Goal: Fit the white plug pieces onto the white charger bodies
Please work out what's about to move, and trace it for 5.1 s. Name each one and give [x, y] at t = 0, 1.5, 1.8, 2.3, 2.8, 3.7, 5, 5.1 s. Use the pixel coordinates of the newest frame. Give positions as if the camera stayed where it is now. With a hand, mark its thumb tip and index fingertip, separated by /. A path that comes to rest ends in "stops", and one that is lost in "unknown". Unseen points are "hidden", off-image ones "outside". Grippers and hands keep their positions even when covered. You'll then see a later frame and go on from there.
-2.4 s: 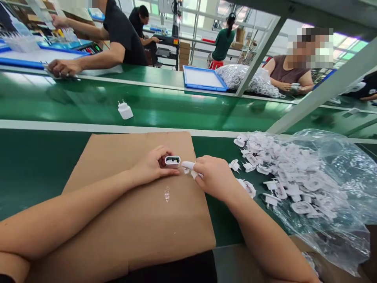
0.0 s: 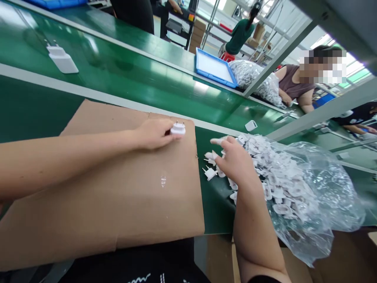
white charger body: [178, 131] [149, 85] stops
white charger body: [251, 126] [251, 126] [251, 126] [251, 126] [251, 126] [251, 126] [183, 109] [181, 120]
white two-pin plug piece: [179, 126] [148, 78] stops
white two-pin plug piece: hidden [198, 141] [194, 141] [195, 139] [194, 139] [195, 141] [184, 167] [193, 156]
left hand: [181, 136]/[170, 136] [194, 141]/[191, 150] [192, 142]/[195, 145] [188, 146]/[194, 141] [189, 147]/[193, 142] [187, 144]/[189, 144] [184, 115]/[184, 109] [184, 127]/[183, 122]
right hand: [213, 155]/[209, 141] [195, 145]/[201, 144] [198, 146]/[199, 139] [202, 146]/[201, 138] [200, 144]/[203, 140] [194, 148]/[197, 146] [193, 170]/[182, 165] [198, 160]/[191, 151]

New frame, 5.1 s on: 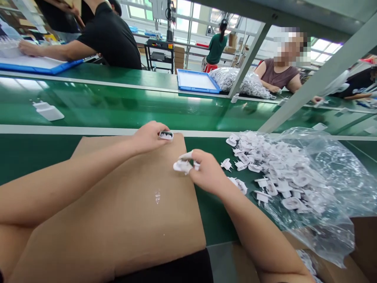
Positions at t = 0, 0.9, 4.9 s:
white charger body: [166, 135] [155, 167] hidden
left hand: [170, 141]/[170, 136] [173, 173]/[173, 166] unknown
right hand: [186, 169]/[178, 162] [181, 170]/[168, 161] [223, 179]/[221, 169]

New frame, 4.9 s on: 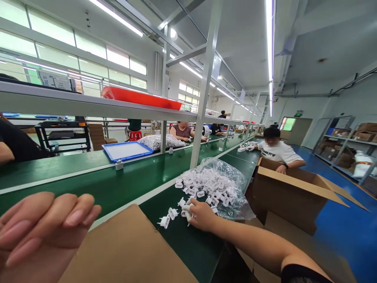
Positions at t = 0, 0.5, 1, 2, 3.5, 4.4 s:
handful of white plug pieces: [187, 211] [189, 210] [185, 197] [171, 203] [167, 215] [169, 206]
right hand: [189, 219]/[184, 212] [188, 216]/[186, 210] [179, 190]/[177, 191] [167, 194]/[161, 197] [162, 210]/[157, 209] [161, 214]/[160, 209]

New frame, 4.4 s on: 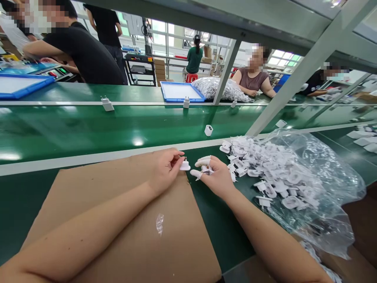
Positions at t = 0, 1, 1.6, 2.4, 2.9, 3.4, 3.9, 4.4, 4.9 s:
white charger body: [209, 130] [209, 130] [209, 130] [180, 137] [175, 195] [166, 194] stops
white two-pin plug piece: [185, 165] [191, 159] [191, 179] [187, 185] [189, 175] [174, 188] stops
handful of white plug pieces: [207, 168] [202, 172] [205, 176] [198, 180] [203, 177] [193, 186] stops
left hand: [183, 159]/[184, 155] [194, 166]/[186, 161] [180, 151]/[181, 145] [178, 142]/[179, 138] [183, 198]/[181, 186] [179, 196]/[178, 188] stops
right hand: [195, 173]/[195, 166] [192, 169]/[193, 159] [194, 184]/[190, 175] [195, 186]/[193, 186] [197, 179]/[191, 173] [187, 191]/[177, 185] [184, 191]/[180, 191] [183, 191]/[177, 188] [185, 191]/[184, 193]

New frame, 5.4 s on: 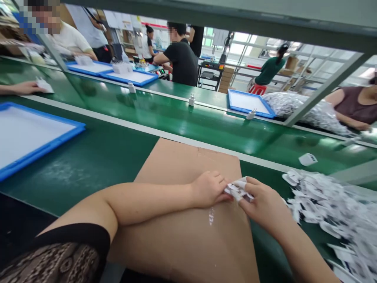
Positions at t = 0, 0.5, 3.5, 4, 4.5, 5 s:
white charger body: [228, 189] [225, 158] [135, 110] stops
white two-pin plug piece: [232, 188] [223, 152] [177, 110] stops
white two-pin plug piece: hidden hidden hidden [228, 187] [228, 190] [227, 197]
handful of white plug pieces: [246, 196] [255, 194] hidden [245, 205] [239, 211] [237, 198]
left hand: [234, 200]/[228, 185] [228, 163]/[223, 159] unknown
right hand: [240, 195]/[241, 200] [246, 182]/[243, 177] unknown

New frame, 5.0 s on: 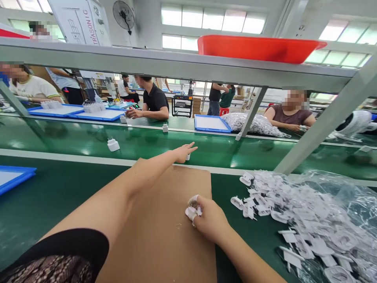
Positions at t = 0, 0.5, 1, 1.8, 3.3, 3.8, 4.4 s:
white charger body: [188, 156] [180, 157] [154, 199] [177, 195] [198, 201] [209, 172] [195, 156]
white two-pin plug piece: [190, 212] [193, 215] [191, 216] [197, 193] [188, 198] [183, 162] [174, 147]
handful of white plug pieces: [199, 211] [202, 212] [201, 209] [205, 206] [198, 202] [212, 196] [210, 196]
left hand: [184, 162]/[197, 149] [183, 161]/[187, 159] [181, 188]/[182, 183] [191, 208]/[193, 197] [188, 206]/[187, 203] [188, 164]/[183, 164] [182, 157]/[174, 152]
right hand: [191, 214]/[190, 209] [195, 215]/[194, 213] [190, 216]/[187, 210] [195, 193]/[197, 188] [192, 206]/[187, 188] [211, 178]/[208, 179] [202, 185]/[204, 180]

